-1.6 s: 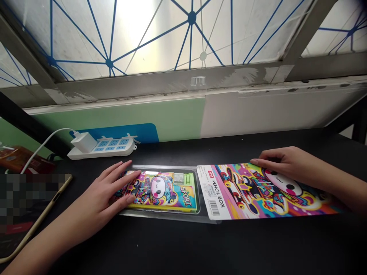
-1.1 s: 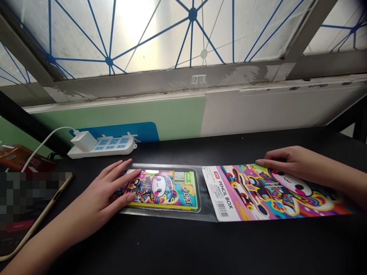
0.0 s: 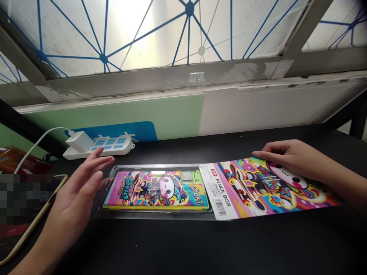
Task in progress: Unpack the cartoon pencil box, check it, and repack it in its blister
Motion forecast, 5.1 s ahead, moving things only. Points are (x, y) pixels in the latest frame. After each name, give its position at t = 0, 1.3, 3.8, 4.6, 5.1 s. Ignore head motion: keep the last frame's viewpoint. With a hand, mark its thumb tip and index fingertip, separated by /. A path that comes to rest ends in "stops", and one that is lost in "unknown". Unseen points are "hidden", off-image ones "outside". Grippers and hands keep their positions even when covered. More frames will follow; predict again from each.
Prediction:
cartoon pencil box: (158, 190) (167, 210) hidden (172, 171) (189, 191)
printed cardboard backing card: (267, 188) (251, 204) (206, 209) (192, 186) (208, 218)
clear plastic blister tray: (163, 214) (165, 242) hidden (181, 166) (197, 200)
left hand: (103, 169)/(113, 161) (131, 184)/(141, 170) (138, 182)/(136, 193) (104, 180)/(110, 192) (137, 211)/(141, 172)
right hand: (251, 154)/(266, 164) (235, 160)/(241, 165) (243, 179)/(233, 170) unknown

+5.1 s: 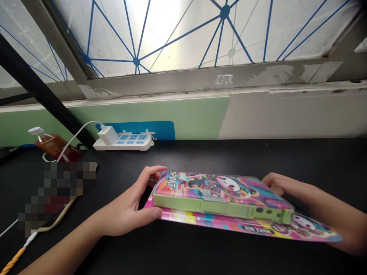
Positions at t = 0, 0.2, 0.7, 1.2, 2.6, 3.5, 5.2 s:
cartoon pencil box: (218, 194) (215, 197) (215, 195) (215, 188) hidden (186, 190) (193, 176)
printed cardboard backing card: (235, 225) (226, 229) (215, 166) (213, 161) (212, 199) (275, 187) (220, 230)
clear plastic blister tray: (221, 204) (218, 208) (218, 200) (216, 193) hidden (182, 213) (201, 183)
left hand: (162, 205)/(164, 170) (165, 214)/(168, 169) (164, 206)/(172, 175) (162, 184)/(156, 159) (162, 248)/(177, 179) (156, 221)/(170, 175) (157, 178)/(163, 166)

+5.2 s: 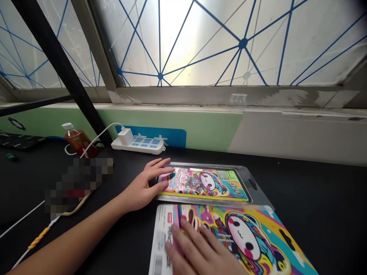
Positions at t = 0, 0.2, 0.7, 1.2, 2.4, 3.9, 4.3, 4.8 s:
cartoon pencil box: (204, 184) (201, 181) (209, 189) (208, 191) (208, 191) outside outside (232, 272)
printed cardboard backing card: (229, 238) (226, 232) (227, 240) (230, 243) (227, 229) stops
clear plastic blister tray: (212, 191) (209, 187) (218, 195) (217, 196) (210, 208) (214, 187) stops
left hand: (169, 181)/(175, 171) (169, 181)/(175, 170) (173, 187)/(181, 176) (172, 191)/(180, 180) (173, 230)/(182, 179) outside/(178, 225) outside/(170, 206) outside/(169, 218)
right hand: (177, 263)/(167, 238) (181, 255)/(168, 229) (178, 268)/(167, 233) (176, 270)/(166, 233) (222, 202)/(218, 176) unknown

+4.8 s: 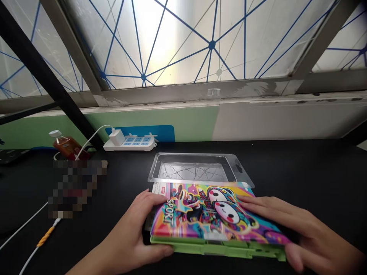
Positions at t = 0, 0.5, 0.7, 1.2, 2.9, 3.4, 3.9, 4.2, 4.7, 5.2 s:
cartoon pencil box: (215, 228) (218, 223) (217, 222) (209, 221) (213, 224) (213, 222) (209, 174) (193, 164) (194, 167) (183, 168)
printed cardboard backing card: (205, 190) (205, 190) (205, 190) (205, 190) (205, 190) (205, 190) (205, 190) (205, 190) (205, 190) (191, 216)
clear plastic blister tray: (200, 170) (200, 170) (200, 170) (200, 170) (200, 170) (200, 170) (200, 170) (200, 170) (197, 171) (187, 171)
left hand: (165, 246)/(165, 199) (172, 250)/(175, 200) (170, 249)/(165, 186) (168, 250)/(166, 190) (157, 214)/(161, 184) (164, 261)/(159, 184) (162, 187)/(153, 146) (161, 171)/(159, 149) (163, 171)/(166, 159) (154, 162)/(158, 155)
right hand: (280, 259)/(246, 206) (263, 222)/(251, 193) (258, 214)/(246, 184) (238, 216)/(227, 196) unknown

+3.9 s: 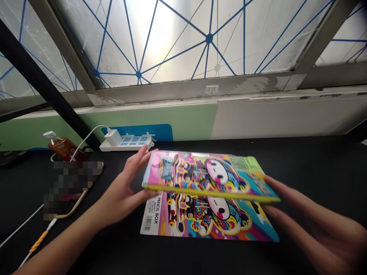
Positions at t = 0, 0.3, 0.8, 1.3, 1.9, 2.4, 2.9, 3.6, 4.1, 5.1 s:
cartoon pencil box: (206, 176) (190, 165) (191, 168) (180, 169) (180, 168) (176, 178) (176, 177) (175, 175) (178, 181) hidden
printed cardboard backing card: (205, 215) (205, 215) (205, 215) (205, 216) (216, 233) hidden hidden (260, 181) (239, 184) (212, 185)
clear plastic blister tray: (195, 170) (195, 170) (194, 173) (184, 174) (187, 173) (181, 191) (182, 193) (183, 191) (178, 198) hidden
left hand: (156, 191)/(147, 148) (157, 173)/(155, 150) (159, 173)/(162, 161) (149, 164)/(154, 156) (157, 170)/(151, 153) (153, 175)/(154, 160) (152, 176)/(153, 159) (153, 174)/(153, 159) (157, 174)/(159, 153) (155, 160)/(150, 151)
right hand: (265, 204)/(258, 174) (230, 186)/(226, 159) (217, 213)/(203, 190) (187, 249)/(176, 221) (196, 215)/(205, 214) unknown

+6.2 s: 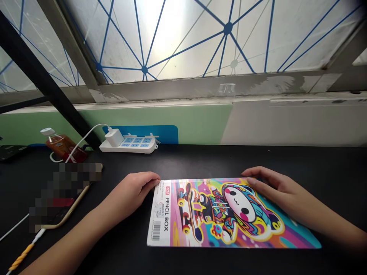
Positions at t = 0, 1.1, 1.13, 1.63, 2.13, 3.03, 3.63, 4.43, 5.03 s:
cartoon pencil box: hidden hidden hidden (202, 177) (197, 192) (206, 190) (203, 188) (190, 187) (182, 187)
printed cardboard backing card: (227, 212) (218, 210) (216, 206) (215, 188) (205, 217) (206, 164) (210, 176) (208, 186) (266, 186)
clear plastic blister tray: hidden hidden hidden (205, 172) (200, 198) (208, 194) (207, 193) (191, 201) (181, 206)
left hand: (157, 180)/(160, 186) (154, 173)/(144, 189) (152, 171)/(143, 188) (133, 168)/(143, 178) (160, 212)/(166, 175) (163, 190)/(158, 168) (156, 193)/(161, 172) (165, 217)/(170, 170) (163, 215)/(171, 177)
right hand: (245, 181)/(240, 180) (257, 193)/(256, 184) (258, 192)/(258, 183) (268, 186)/(287, 198) (255, 221)/(255, 209) (245, 203)/(253, 157) (256, 197)/(246, 179) (185, 232)/(174, 188) (225, 207)/(223, 184)

